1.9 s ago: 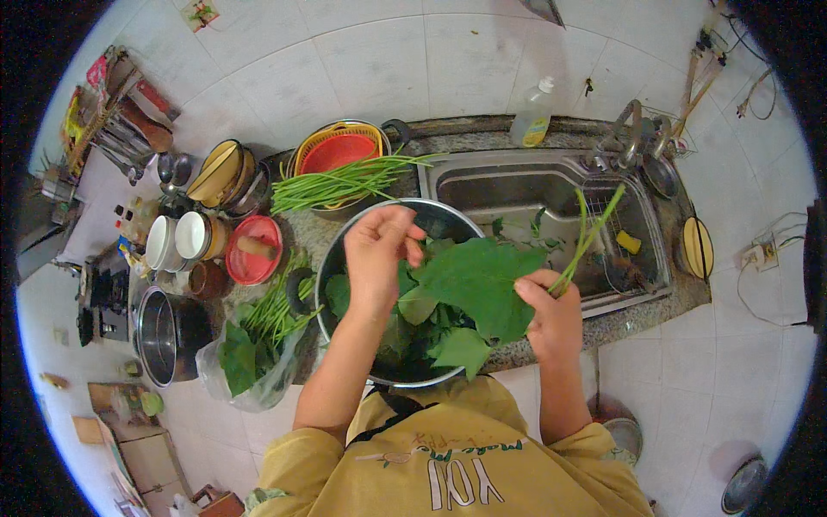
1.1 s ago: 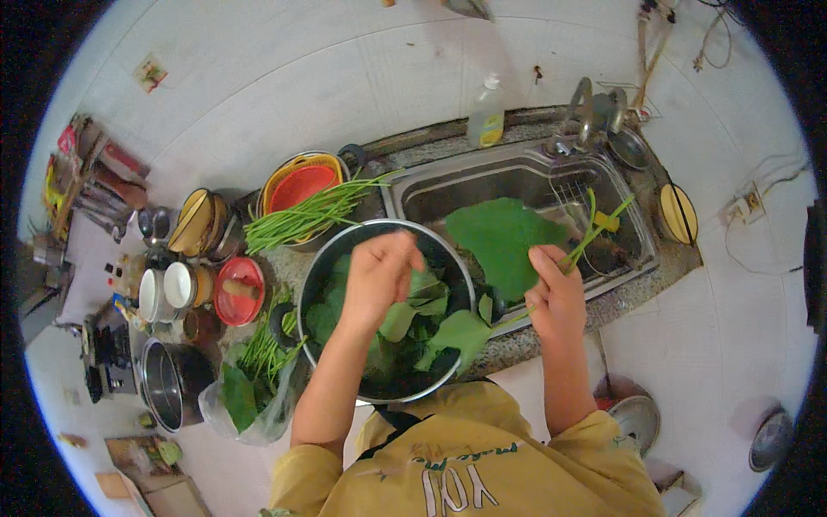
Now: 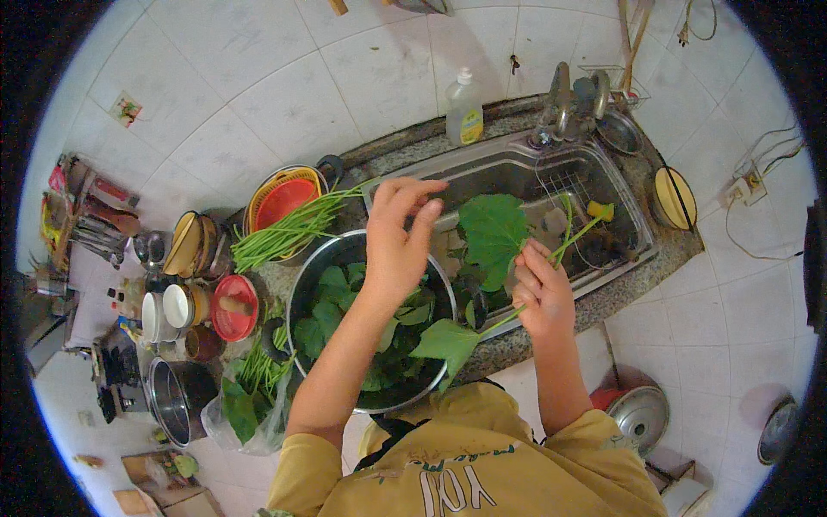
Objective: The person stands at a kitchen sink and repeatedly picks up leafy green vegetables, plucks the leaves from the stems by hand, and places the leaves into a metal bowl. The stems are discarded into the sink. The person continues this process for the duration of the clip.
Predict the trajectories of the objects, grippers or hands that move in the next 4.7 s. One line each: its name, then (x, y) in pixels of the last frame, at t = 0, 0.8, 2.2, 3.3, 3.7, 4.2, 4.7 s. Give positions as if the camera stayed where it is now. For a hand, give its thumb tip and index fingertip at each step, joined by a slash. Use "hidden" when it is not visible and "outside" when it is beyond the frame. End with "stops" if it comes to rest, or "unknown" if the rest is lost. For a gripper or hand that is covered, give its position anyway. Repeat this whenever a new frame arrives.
green stalk with a broad leaf: (514, 243) (493, 258) (570, 272) (269, 199) (269, 219) hidden hidden
green stalk with a pointed leaf: (488, 331) (481, 321) (502, 330) (348, 193) (340, 200) (352, 280) (348, 341)
left hand: (439, 204)/(438, 185) (437, 246)/(432, 228) (398, 277)/(391, 277) (352, 360)/(354, 347) (328, 388)/(329, 377) (347, 344)/(312, 299) (342, 358)/(336, 343)
right hand: (531, 248)/(527, 241) (500, 265)/(501, 254) (551, 273)/(552, 271) (281, 214)/(288, 204) (279, 224)/(279, 208) (304, 159)/(306, 213) (353, 347)/(376, 282)

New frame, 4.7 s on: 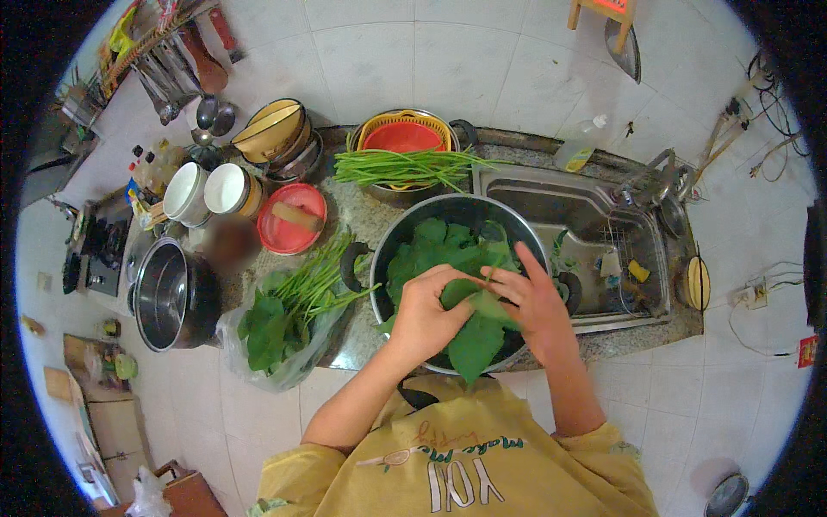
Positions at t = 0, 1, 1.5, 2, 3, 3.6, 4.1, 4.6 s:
green stalk with a pointed leaf: (486, 287) (484, 283) (485, 272) (525, 283) (403, 134) (397, 150) hidden hidden
left hand: (476, 301)/(477, 285) (455, 277)/(465, 275) (470, 307)/(467, 297) (469, 321)/(476, 326) (401, 330)/(405, 315) (386, 341)/(388, 329) (321, 313)/(321, 303) (259, 272)/(259, 267)
right hand: (502, 292)/(518, 245) (529, 297)/(503, 283) (488, 337)/(479, 288) (555, 263)/(536, 246) (430, 139)/(426, 138) (413, 150)/(416, 146) (432, 238)/(425, 233) (386, 306)/(376, 297)

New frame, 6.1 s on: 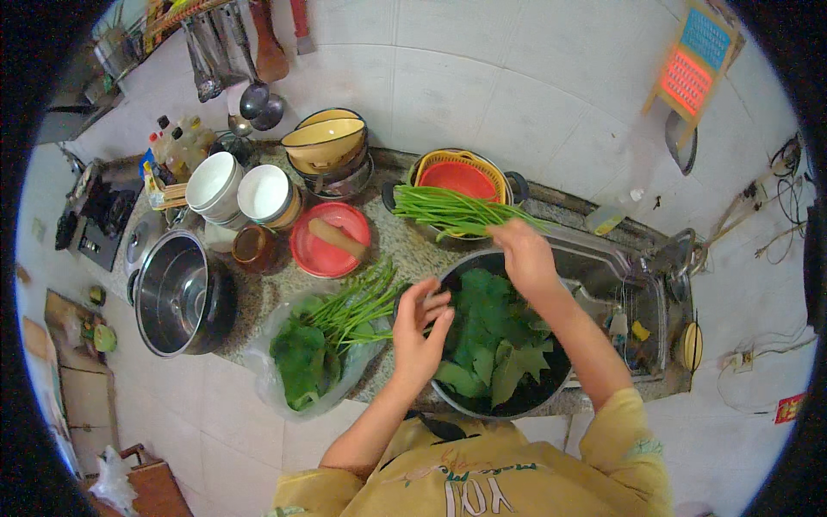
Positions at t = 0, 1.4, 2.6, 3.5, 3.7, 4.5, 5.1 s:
long green stalk with a leaf: hidden (365, 290) (537, 345) (557, 382) (575, 394) (664, 386) (665, 360)
left hand: (447, 313)/(430, 285) (356, 322)/(359, 316) (473, 363)/(472, 330) (512, 390)/(523, 373) (536, 395)/(548, 383) (623, 313)/(630, 304) (639, 359)/(638, 355)
right hand: (501, 244)/(488, 231) (483, 337)/(476, 325) (582, 316)/(572, 309) (594, 340)/(582, 335) (591, 379)/(579, 359) (660, 383)/(656, 376) (662, 361)/(664, 350)

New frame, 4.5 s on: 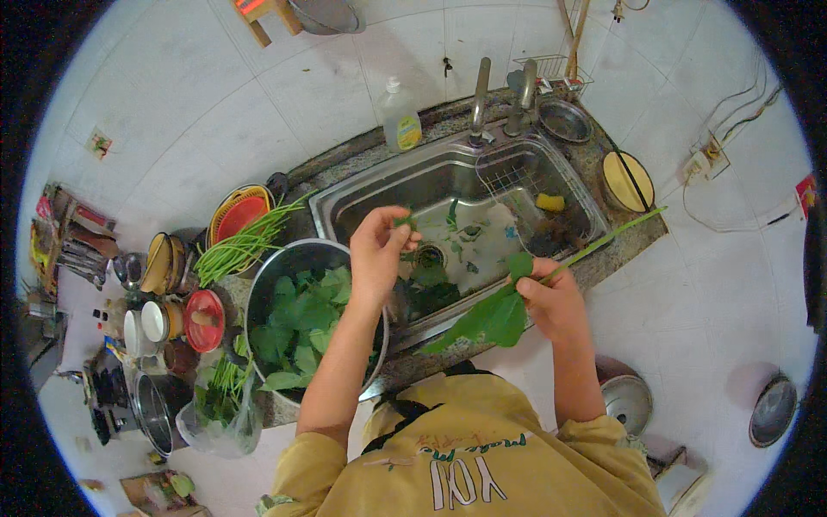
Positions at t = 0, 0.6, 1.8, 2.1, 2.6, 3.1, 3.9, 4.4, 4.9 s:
long green stalk with a leaf: (536, 282) (524, 241) (516, 240) (504, 234) (495, 238) (528, 236) (532, 232) (531, 234) (500, 229)
left hand: (404, 230)/(408, 213) (462, 269)/(467, 262) (425, 251)/(436, 232) (448, 246)/(457, 245) (451, 251)/(443, 228) (380, 212)/(383, 223) (446, 256)/(445, 233) (399, 227)/(406, 225) (419, 250)/(411, 212)
right hand: (519, 283)/(512, 275) (518, 247)/(514, 229) (507, 243)/(519, 241) (494, 240)/(504, 236) (485, 242)/(491, 234) (503, 241)/(513, 237) (465, 245)/(476, 236) (471, 241)/(492, 235) (432, 286)/(435, 274)

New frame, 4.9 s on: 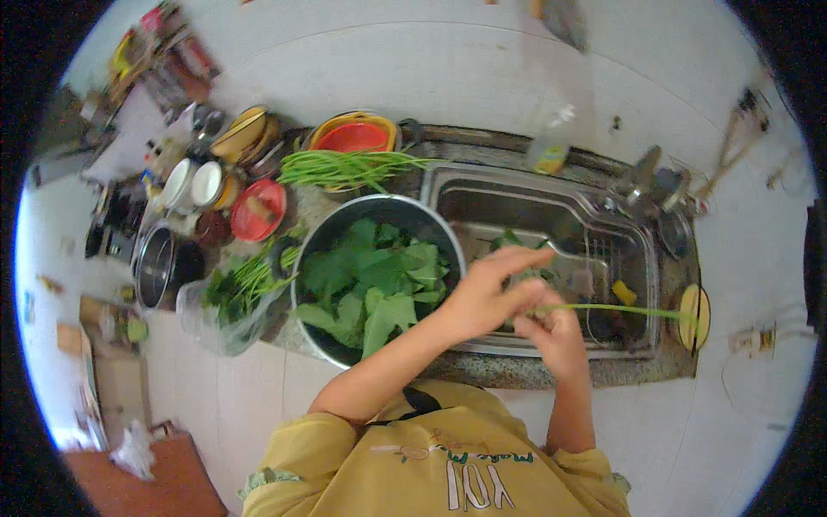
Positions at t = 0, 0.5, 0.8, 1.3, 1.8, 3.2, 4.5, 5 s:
long green stalk with a leaf: (601, 308) (423, 287) (354, 279) (317, 242) (331, 152) hidden hidden hidden
green stalk with a large heart-shaped leaf: hidden hidden hidden hidden hidden (268, 286) (296, 291) (321, 300)
left hand: (535, 287)/(545, 250) (386, 265)/(398, 262) (312, 268)/(325, 266) (262, 272)/(269, 260) (264, 319)/(271, 314) (266, 289)/(263, 285) (280, 316)/(277, 292) (278, 318)/(284, 302)
right hand: (518, 320)/(525, 310) (485, 343)/(478, 331) (422, 316)/(419, 293) (341, 269)/(341, 256) (354, 158)/(351, 146) (367, 263)/(365, 255) (318, 275)/(316, 275) (376, 262)/(375, 251)

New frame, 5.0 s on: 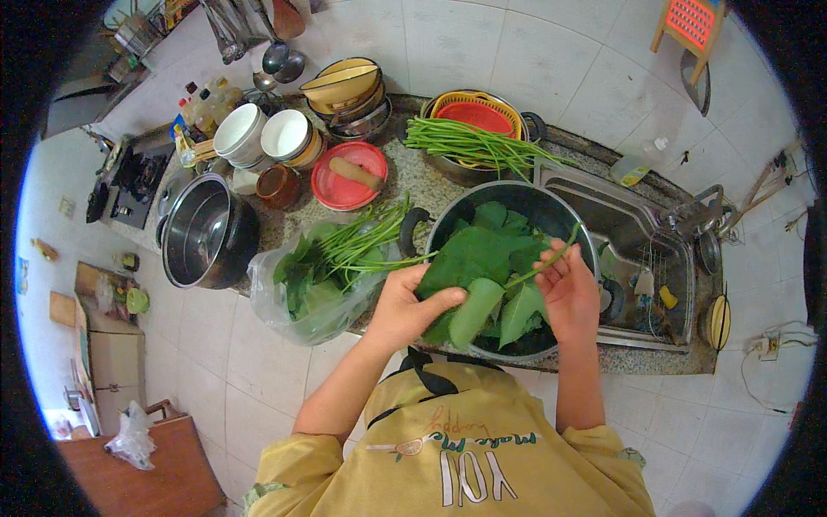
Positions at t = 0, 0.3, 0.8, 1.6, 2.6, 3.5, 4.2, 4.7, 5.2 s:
green stalk with a large heart-shaped leaf: (510, 283) (532, 289) (527, 282) (526, 282) (557, 260) (520, 269) (518, 279) (531, 264) (549, 279)
left hand: (466, 302)/(462, 284) (486, 297)/(473, 288) (460, 247)/(483, 257) (463, 271)/(461, 273) (453, 310)/(455, 282) (466, 282)/(466, 283) (469, 299)/(472, 289) (472, 259)/(478, 258) (493, 267)/(503, 267)
right hand: (570, 250)/(556, 239) (506, 308)/(536, 230) (525, 300)/(535, 241) (550, 272)/(550, 243) (613, 251)/(605, 243) (596, 260)/(591, 232) (632, 252)/(627, 239) (629, 275)/(624, 267) (636, 295)/(632, 287)

